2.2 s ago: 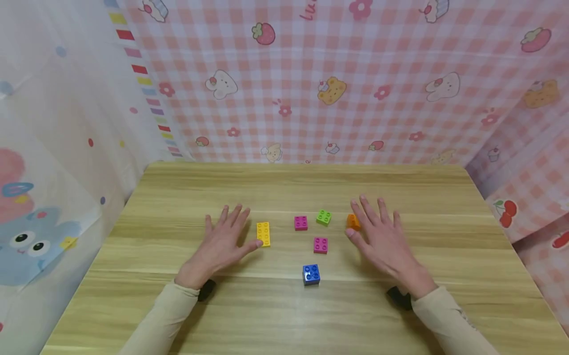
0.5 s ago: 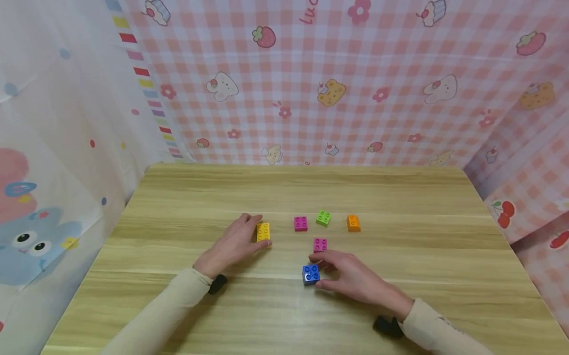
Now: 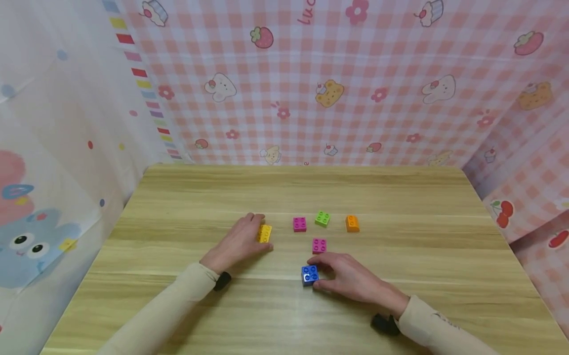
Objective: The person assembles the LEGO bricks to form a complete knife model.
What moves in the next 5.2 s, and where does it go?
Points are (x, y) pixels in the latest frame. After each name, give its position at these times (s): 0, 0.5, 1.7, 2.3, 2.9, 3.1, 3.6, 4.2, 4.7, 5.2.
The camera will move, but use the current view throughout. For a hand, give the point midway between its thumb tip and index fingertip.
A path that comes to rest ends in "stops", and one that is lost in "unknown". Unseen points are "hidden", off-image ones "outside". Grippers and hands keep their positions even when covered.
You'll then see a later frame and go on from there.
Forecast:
yellow rectangular LEGO plate: (265, 234) (263, 236) (297, 259) (308, 267) (313, 271) (311, 271) (311, 271) (304, 270) (298, 267) (298, 267)
left hand: (269, 230) (261, 237) (294, 258) (305, 266) (309, 269) (308, 269) (306, 272) (299, 268) (294, 265) (295, 265)
right hand: (307, 269) (308, 269) (316, 261) (315, 258) (315, 265) (315, 266) (314, 269) (314, 263) (316, 242) (316, 242)

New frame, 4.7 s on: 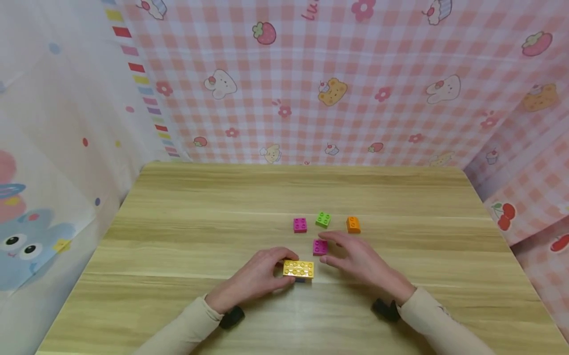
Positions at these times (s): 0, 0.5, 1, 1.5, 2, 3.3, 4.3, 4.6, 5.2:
magenta square LEGO brick: (320, 248) (320, 248) (320, 247) (315, 250) (307, 257) (299, 265) stops
right hand: (317, 243) (317, 244) (317, 244) (312, 246) (304, 252) (297, 264) (297, 222) (298, 223) (303, 226)

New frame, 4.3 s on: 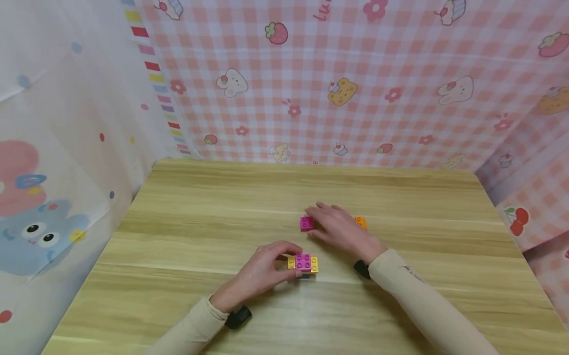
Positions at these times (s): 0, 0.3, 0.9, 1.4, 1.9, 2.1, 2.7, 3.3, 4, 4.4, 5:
magenta square LEGO brick: (307, 224) (307, 225) (312, 227) (312, 235) (311, 244) (310, 246) (304, 255) stops
right hand: (305, 221) (306, 222) (310, 224) (311, 233) (309, 240) (308, 244) (303, 252) (302, 255) (302, 257) (307, 249) (327, 218)

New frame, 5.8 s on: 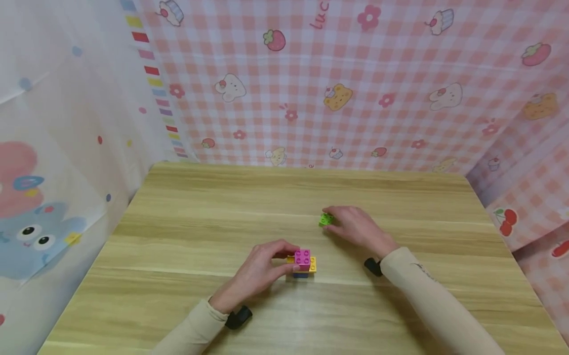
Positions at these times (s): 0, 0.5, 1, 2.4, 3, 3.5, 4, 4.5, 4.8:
lime green square LEGO brick: (326, 220) (326, 220) (328, 223) (316, 240) (309, 246) (304, 252) stops
right hand: (321, 218) (322, 217) (323, 220) (313, 237) (307, 243) (301, 250) stops

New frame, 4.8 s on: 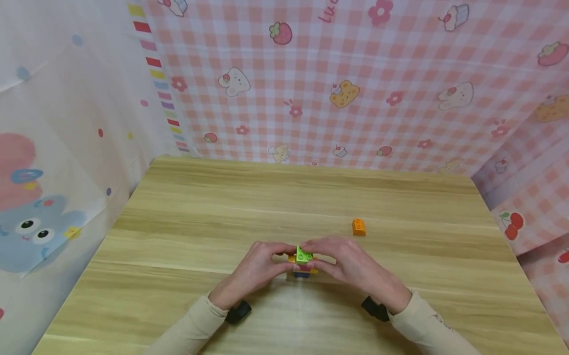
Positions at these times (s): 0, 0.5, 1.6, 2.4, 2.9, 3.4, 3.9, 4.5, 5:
orange sloped LEGO brick: (359, 227) (359, 227) (358, 227) (357, 225) (355, 227) (348, 232) (339, 237) (324, 243) (314, 247)
right hand: (303, 254) (324, 236) (352, 223) (354, 220) (352, 221) (345, 226) (336, 231) (324, 238) (313, 243)

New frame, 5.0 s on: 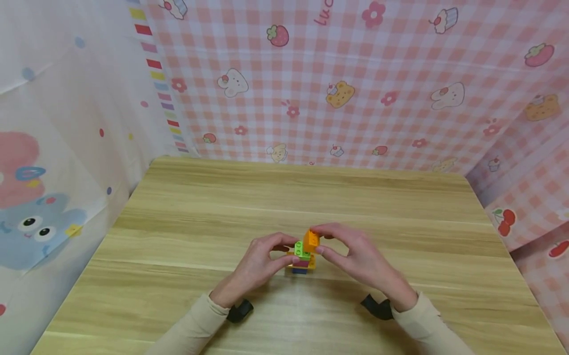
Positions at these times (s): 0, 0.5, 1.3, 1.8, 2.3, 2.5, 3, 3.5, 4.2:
magenta square LEGO brick: (300, 266) (302, 266) (300, 266) (301, 266) (301, 266) (301, 266) (301, 266) (305, 260) (306, 246)
magenta square LEGO brick: (302, 263) (303, 263) (301, 263) (301, 263) (302, 263) (302, 263) (302, 263) (307, 254) (307, 239)
lime green square LEGO brick: (301, 250) (303, 256) (303, 258) (303, 258) hidden hidden hidden (308, 247) (308, 230)
orange sloped LEGO brick: (311, 242) (304, 244) (303, 245) (303, 245) (303, 246) (302, 247) (303, 247) (310, 233) (310, 217)
left hand: (297, 248) (297, 248) (298, 248) (298, 248) (298, 249) (298, 250) (297, 249) (290, 240) (278, 234)
right hand: (310, 239) (304, 241) (301, 245) (302, 245) (300, 246) (301, 246) (301, 246) (308, 234) (308, 218)

